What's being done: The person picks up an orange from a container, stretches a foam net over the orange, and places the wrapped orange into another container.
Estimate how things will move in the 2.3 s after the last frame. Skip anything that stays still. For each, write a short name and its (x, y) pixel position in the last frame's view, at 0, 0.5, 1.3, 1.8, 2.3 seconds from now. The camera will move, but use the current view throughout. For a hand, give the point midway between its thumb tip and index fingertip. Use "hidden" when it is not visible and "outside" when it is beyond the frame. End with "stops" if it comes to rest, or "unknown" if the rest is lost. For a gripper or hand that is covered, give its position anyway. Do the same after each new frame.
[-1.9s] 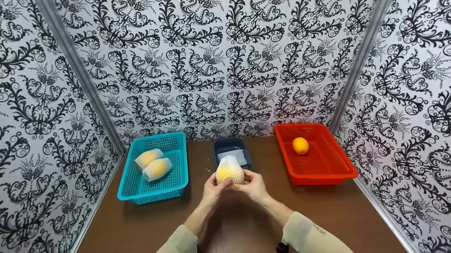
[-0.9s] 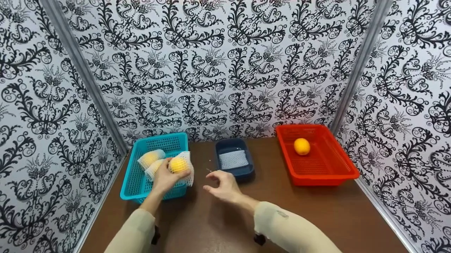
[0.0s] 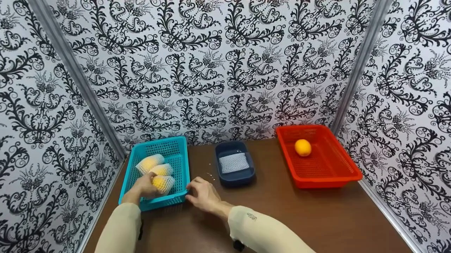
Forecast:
orange wrapped in white foam net: (163, 184) (157, 188) (147, 192) stops
left hand: (161, 186) (154, 195) (176, 173) (200, 171) (218, 174)
right hand: (188, 195) (188, 194) (204, 191) (235, 173) (262, 162)

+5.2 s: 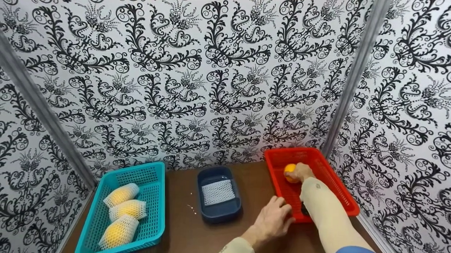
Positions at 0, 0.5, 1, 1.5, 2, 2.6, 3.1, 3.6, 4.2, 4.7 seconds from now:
orange: hidden (293, 173) (296, 175) (286, 176) (256, 194) (226, 217) (227, 239) (226, 247) stops
left hand: (293, 220) (292, 219) (281, 212) (269, 205) (248, 203) (230, 214) (230, 236) (230, 245) (223, 234) (217, 207)

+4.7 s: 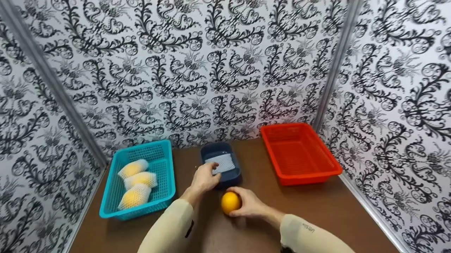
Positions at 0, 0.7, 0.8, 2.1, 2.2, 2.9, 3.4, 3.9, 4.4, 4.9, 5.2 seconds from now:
white foam net: (221, 163) (224, 162) (223, 162) (223, 157) (222, 158) (223, 167) (222, 173) (222, 182) (224, 185) (228, 185) (230, 191)
left hand: (221, 172) (218, 169) (218, 170) (215, 161) (213, 160) (214, 166) (216, 167) (213, 167) (225, 175) (221, 179) (222, 187)
right hand: (229, 205) (228, 203) (228, 203) (230, 204) (230, 203) (237, 170) (231, 172) (232, 173) (232, 174) (234, 180) (236, 185)

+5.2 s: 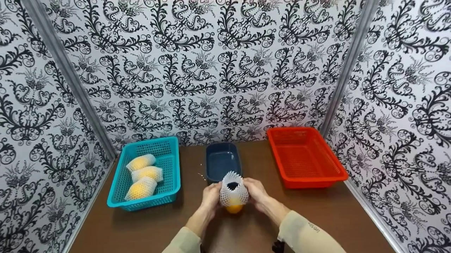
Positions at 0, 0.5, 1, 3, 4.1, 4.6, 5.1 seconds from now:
orange: (234, 202) (234, 202) (235, 201) (228, 183) (232, 175) (228, 179) (203, 177)
white foam net: (233, 190) (235, 195) (235, 198) (228, 182) (233, 178) (229, 177) (205, 174)
left hand: (226, 186) (225, 193) (224, 195) unknown
right hand: (240, 184) (243, 189) (244, 194) (232, 185) (237, 176) (231, 181) (215, 175)

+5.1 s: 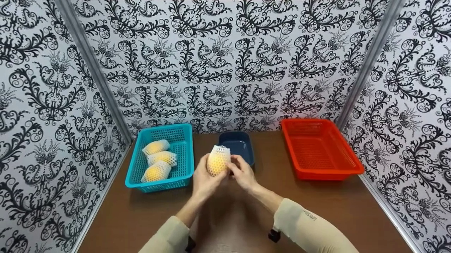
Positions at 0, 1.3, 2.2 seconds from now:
orange: (218, 163) (176, 144) (182, 146)
white foam net: (218, 161) (178, 138) (183, 145)
left hand: (221, 163) (177, 141) (183, 152)
right hand: (228, 162) (189, 181) (189, 181)

